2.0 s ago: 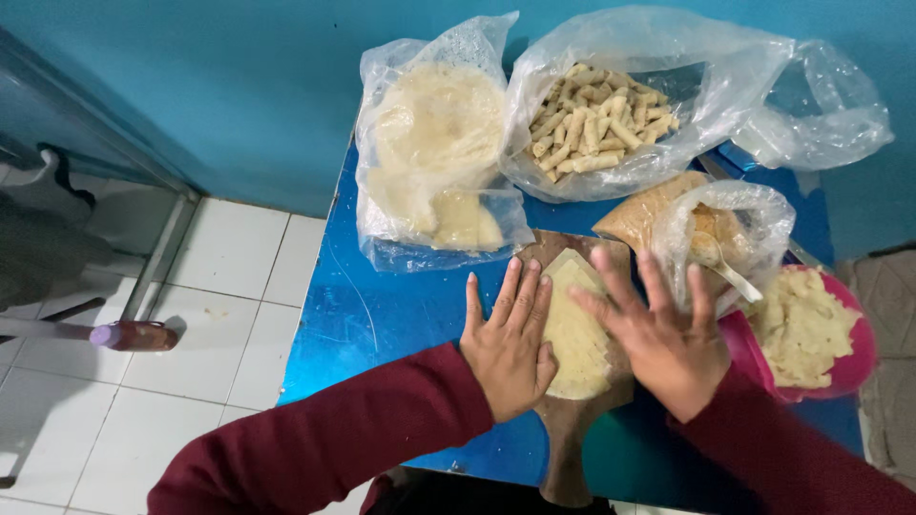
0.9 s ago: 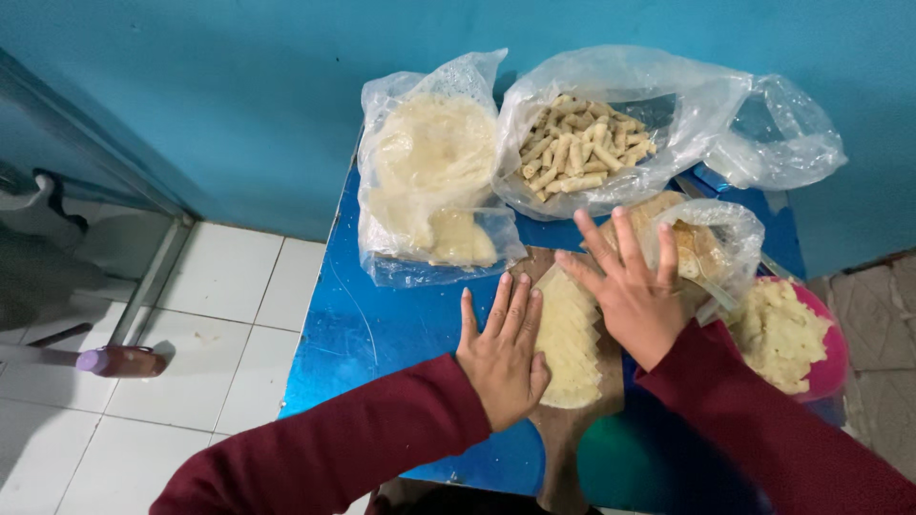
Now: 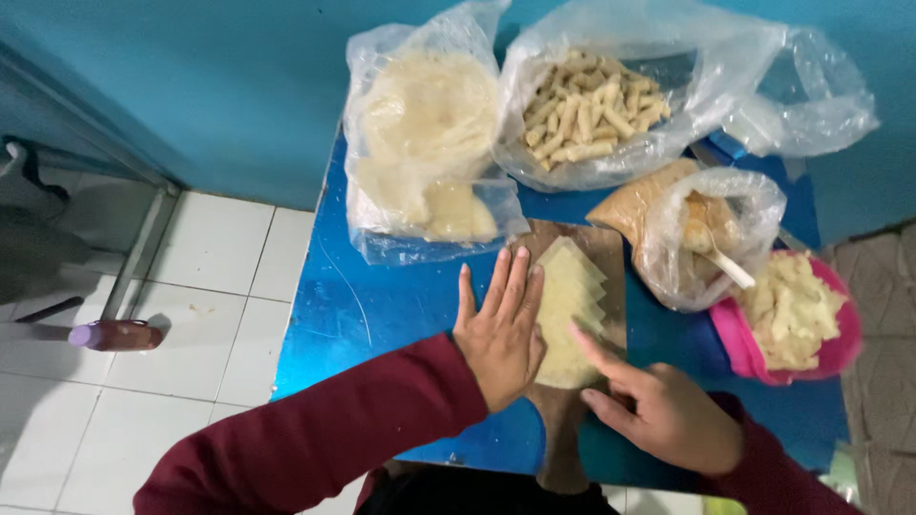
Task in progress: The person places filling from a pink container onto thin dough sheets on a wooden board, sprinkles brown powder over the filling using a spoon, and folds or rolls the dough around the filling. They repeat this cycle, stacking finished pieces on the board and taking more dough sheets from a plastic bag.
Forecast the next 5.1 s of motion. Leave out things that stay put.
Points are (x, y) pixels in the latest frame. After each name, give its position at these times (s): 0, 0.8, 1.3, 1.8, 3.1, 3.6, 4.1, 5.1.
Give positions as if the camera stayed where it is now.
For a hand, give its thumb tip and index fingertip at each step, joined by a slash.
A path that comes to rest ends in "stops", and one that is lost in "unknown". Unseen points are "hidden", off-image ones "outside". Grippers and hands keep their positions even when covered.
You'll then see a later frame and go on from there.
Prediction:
right hand: (586, 398)/(574, 326) (610, 363)/(553, 336) (610, 340)/(555, 307) (612, 313)/(558, 282) (740, 384)/(758, 368) (695, 346)/(664, 314) (630, 289)/(595, 258) (645, 269)/(595, 232)

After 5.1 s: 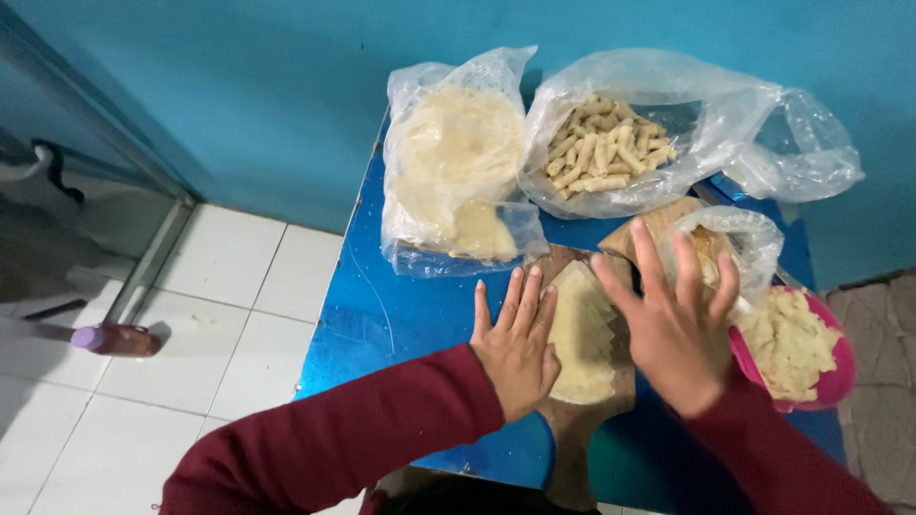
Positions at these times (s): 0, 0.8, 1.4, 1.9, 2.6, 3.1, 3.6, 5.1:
white plastic spoon: (722, 288) (722, 288) (722, 288) (722, 288) (722, 288) (722, 288) (722, 288) (723, 236)
left hand: (550, 349)/(547, 286) (536, 351)/(533, 286) (538, 355)/(536, 289) (531, 346)/(531, 281) (530, 319)/(529, 261) stops
right hand: (648, 301)/(601, 263) (606, 348)/(545, 325) (572, 450)/(557, 383) (563, 429)/(572, 358) (616, 379)/(608, 338) (724, 284)/(738, 257) (606, 345)/(596, 343) (738, 228)/(730, 222)

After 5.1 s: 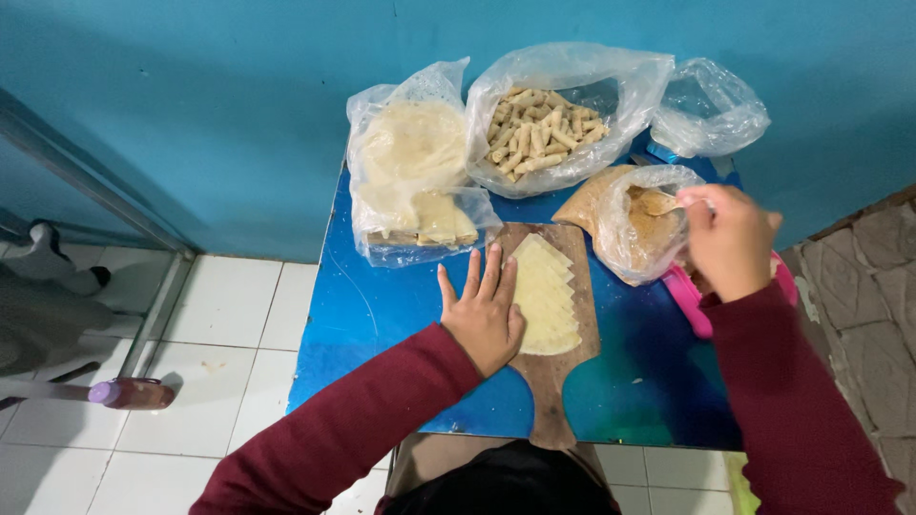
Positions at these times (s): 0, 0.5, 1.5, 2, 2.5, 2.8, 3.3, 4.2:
white plastic spoon: (673, 202) (668, 205) (667, 223) (684, 219) (605, 305) (577, 325) (623, 288) (643, 242)
left hand: (513, 310)/(506, 258) (514, 310)/(507, 258) (507, 311)/(501, 260) (506, 313)/(500, 259) (506, 316)/(498, 299) (515, 347)/(497, 338) (510, 347)/(499, 339) (539, 345)/(547, 316)
right hand: (690, 195)/(683, 191) (661, 199)/(660, 200) (691, 199)/(679, 207) (722, 199)/(709, 204) (652, 292)/(633, 298) (611, 346)/(603, 331) (658, 327)/(649, 315) (566, 357)/(578, 347)

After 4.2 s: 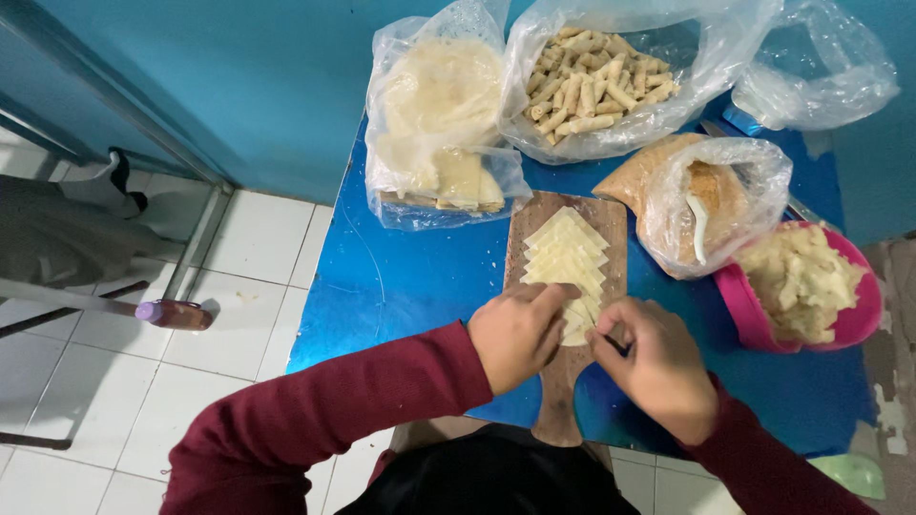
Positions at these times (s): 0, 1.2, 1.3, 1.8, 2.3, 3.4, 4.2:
thin wedge-shaped dough sheet: (574, 315) (571, 346) (572, 345) (565, 335) (564, 327) (564, 301) (577, 266)
left hand: (563, 322)/(575, 293) (561, 392)/(558, 360) (566, 373)/(561, 353) (558, 351)/(559, 332) (552, 345)/(547, 335) (552, 323)/(559, 311) (555, 303)/(558, 274)
right hand: (590, 336)/(605, 328) (584, 371)/(583, 358) (584, 372)/(584, 357) (578, 360)/(576, 345) (577, 347)/(584, 336) (586, 324)/(574, 310) (589, 288)/(586, 266)

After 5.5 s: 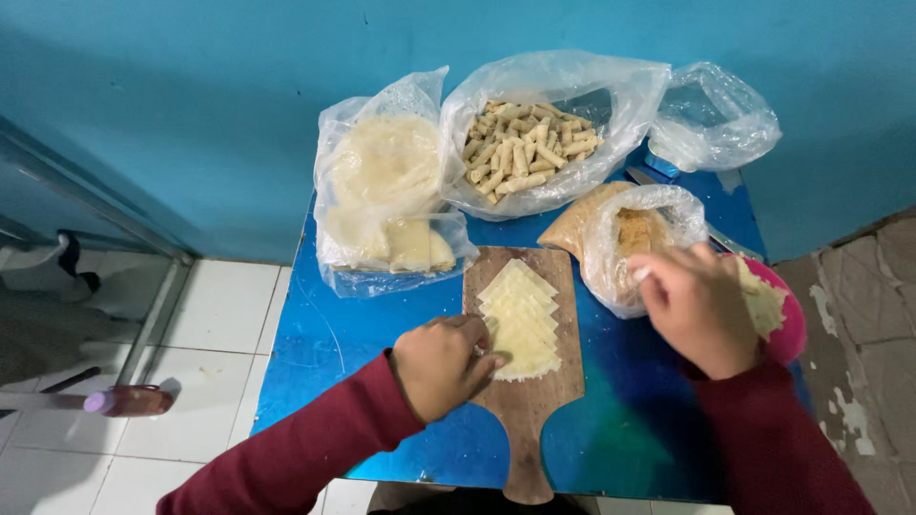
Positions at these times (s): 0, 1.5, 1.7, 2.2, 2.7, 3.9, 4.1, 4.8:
white plastic spoon: (640, 266) (656, 299) (596, 337) (561, 361) (690, 252) (641, 252) stops
left hand: (503, 360)/(480, 349) (509, 373)/(496, 350) (510, 370)/(498, 350) (515, 360)/(512, 340) (524, 365)/(530, 344) (523, 376)/(539, 348) (535, 376)/(542, 345) (535, 376)/(536, 347)
right hand: (643, 280)/(630, 267) (729, 303)/(706, 296) (660, 340)/(637, 334) (617, 408)/(591, 383) (712, 303)/(704, 289) (557, 376)/(562, 357) (563, 367)/(560, 356) (562, 369)/(564, 352)

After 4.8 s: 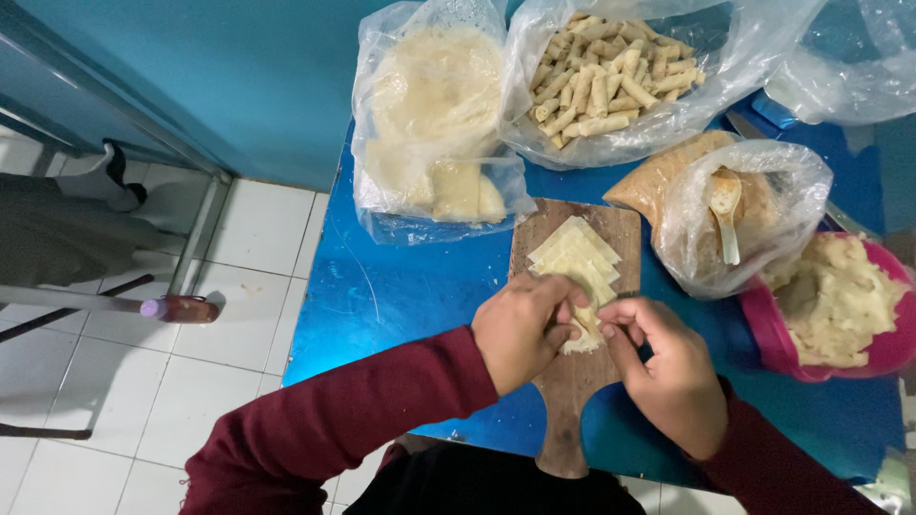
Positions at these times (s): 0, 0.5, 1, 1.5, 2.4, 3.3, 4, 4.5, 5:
thin wedge-shaped dough sheet: (584, 322) (584, 331) (577, 336) (583, 319) (585, 312) (570, 317) (564, 317) (567, 318) (571, 313)
left hand: (573, 334)/(578, 305) (561, 353)/(579, 338) (563, 356)/(570, 328) (569, 313)/(566, 312) (570, 297)/(573, 299) (561, 317)/(562, 304) (557, 327)/(556, 315) (551, 314)/(562, 309) (558, 320)/(555, 312)
right hand: (604, 330)/(608, 314) (596, 339)/(602, 317) (595, 354)/(588, 333) (594, 339)/(602, 320) (620, 359)/(600, 331) (585, 324)/(585, 314) (578, 327)/(569, 317) (580, 321)/(582, 313) (585, 320)/(583, 310)

